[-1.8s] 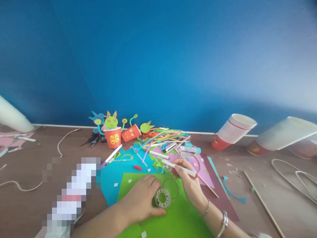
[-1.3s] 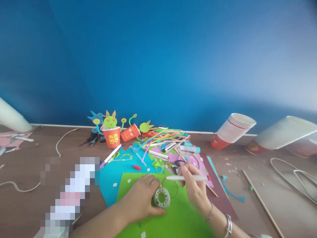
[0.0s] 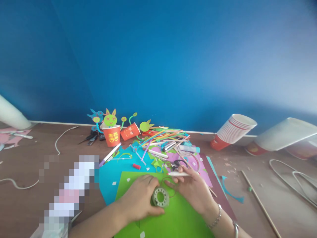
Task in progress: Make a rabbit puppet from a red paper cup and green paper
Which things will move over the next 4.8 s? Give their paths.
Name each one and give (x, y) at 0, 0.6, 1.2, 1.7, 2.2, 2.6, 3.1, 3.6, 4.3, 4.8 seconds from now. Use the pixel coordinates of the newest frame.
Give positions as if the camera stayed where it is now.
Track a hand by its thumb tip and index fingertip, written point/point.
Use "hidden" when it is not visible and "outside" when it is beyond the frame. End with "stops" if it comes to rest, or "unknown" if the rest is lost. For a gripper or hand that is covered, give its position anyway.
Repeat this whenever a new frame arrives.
white marker with red end: (181, 174) (181, 177) (176, 212) (171, 221) (159, 214) (160, 191) (173, 194) (175, 210) (175, 181) (175, 182)
small clear tape roll: (160, 197) (160, 197) (159, 197) (158, 196) (154, 198) (156, 196) (158, 197) (159, 196) (155, 204) (154, 207)
left hand: (163, 216)/(159, 192) (163, 216)/(159, 192) (164, 214)/(158, 193) (160, 212)/(157, 194) (152, 204)/(154, 194) (164, 215)/(158, 192) (164, 218)/(157, 194) (164, 215)/(157, 193) (157, 223)/(153, 197) (155, 222)/(153, 201)
right hand: (183, 166)/(182, 172) (181, 169)/(178, 175) (170, 207)/(167, 208) (164, 207)/(163, 213) (158, 208)/(157, 200) (161, 194)/(162, 196) (167, 195)/(167, 198) (168, 202)/(166, 206) (172, 175)/(167, 179) (170, 176)/(166, 180)

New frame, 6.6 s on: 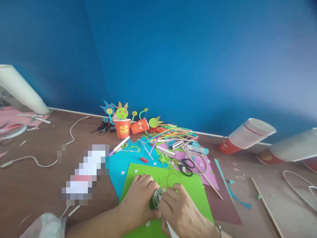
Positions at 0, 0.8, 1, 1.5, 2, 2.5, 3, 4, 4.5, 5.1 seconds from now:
white marker with red end: (171, 229) (165, 183) (171, 187) (176, 220) (184, 175) (186, 178) (195, 171) (171, 188) (177, 184) (183, 178)
small clear tape roll: (158, 198) (160, 200) (160, 199) (159, 198) (160, 198) (147, 169) stops
green paper with cut edge and traced circles: (174, 183) (174, 183) (174, 183) (174, 183) (174, 183) (174, 183) (174, 183) (174, 183) (172, 200) (175, 200)
left hand: (157, 208)/(156, 196) (164, 218)/(156, 193) (164, 219)/(157, 194) (161, 211)/(157, 195) (163, 218)/(158, 193) (143, 174)/(147, 160) (152, 208)/(166, 208) (145, 215)/(148, 216) (152, 217)/(154, 212) (152, 215)/(156, 202)
right hand: (165, 209)/(165, 215) (164, 190)/(167, 190) (167, 192)/(168, 194) (169, 206)/(166, 210) (184, 171)/(182, 174) (189, 174)/(185, 177) (200, 168)/(195, 166) (159, 183)/(166, 190) (167, 177)/(173, 186) (174, 169)/(177, 179)

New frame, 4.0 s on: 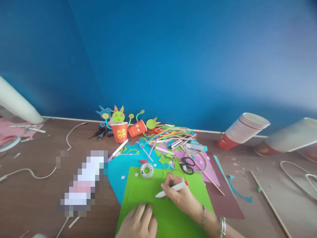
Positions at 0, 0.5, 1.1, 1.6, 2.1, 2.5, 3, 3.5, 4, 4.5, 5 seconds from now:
white marker with red end: (172, 189) (179, 184) (184, 178) (189, 168) (199, 144) (203, 149) (175, 187) (172, 196) (171, 197) (170, 196) (169, 195)
green paper with cut edge and traced circles: (172, 207) (174, 201) (177, 200) (179, 199) stops
left hand: (148, 218)/(151, 219) (155, 220)/(157, 215) (155, 218)/(159, 204) (156, 215)/(160, 205) (157, 219)/(160, 206) (157, 219)/(161, 207) (151, 219)/(156, 215) (148, 224)/(150, 230) stops
right hand: (161, 185)/(168, 191) (168, 178)/(175, 186) (174, 170)/(178, 179) (183, 161)/(180, 167) (193, 137)/(191, 143) (198, 141)/(195, 147) (164, 181)/(169, 187) (160, 192)/(167, 198) (160, 194)/(166, 199) (159, 193)/(166, 199) (158, 192)/(165, 197)

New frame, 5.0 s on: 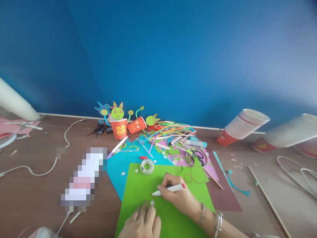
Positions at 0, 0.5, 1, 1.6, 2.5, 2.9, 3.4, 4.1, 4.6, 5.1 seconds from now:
white marker with red end: (169, 190) (169, 187) (169, 184) (170, 186) (173, 189) (173, 189) (173, 192) (176, 188) stops
right hand: (158, 187)/(165, 192) (158, 184)/(164, 190) (159, 181)/(166, 186) (160, 181)/(166, 187) (164, 185)/(169, 190) (165, 187)/(170, 191) (165, 189)/(170, 193) (169, 187)/(173, 191) (167, 186)/(172, 190) (166, 183)/(172, 188)

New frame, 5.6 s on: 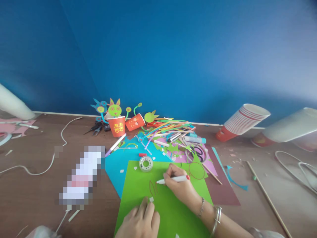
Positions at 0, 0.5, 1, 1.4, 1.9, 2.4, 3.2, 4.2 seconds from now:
white marker with red end: (173, 179) (173, 179) (175, 180) (176, 181) (177, 182) (176, 190) (177, 183) (171, 187)
right hand: (164, 175)/(170, 181) (164, 173)/(169, 178) (167, 175)/(171, 180) (169, 178)/(173, 181) (170, 182)/(174, 183) (167, 185)/(171, 189) (170, 182)/(175, 185) (164, 186)/(169, 189)

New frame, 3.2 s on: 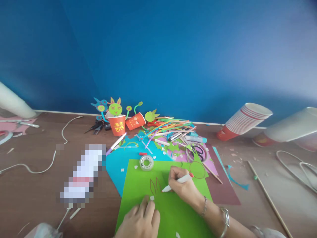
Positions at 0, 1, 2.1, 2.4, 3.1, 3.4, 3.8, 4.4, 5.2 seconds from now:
white marker with red end: (178, 182) (172, 186) (170, 183) (169, 182) (171, 183) (171, 184) (172, 186) (177, 183) (175, 182)
right hand: (171, 181)/(175, 184) (164, 185)/(169, 188) (161, 180)/(166, 185) (160, 178)/(166, 182) (163, 180)/(168, 184) (164, 182)/(169, 186) (165, 185)/(169, 188) (169, 182)/(174, 185) (168, 179)/(173, 183)

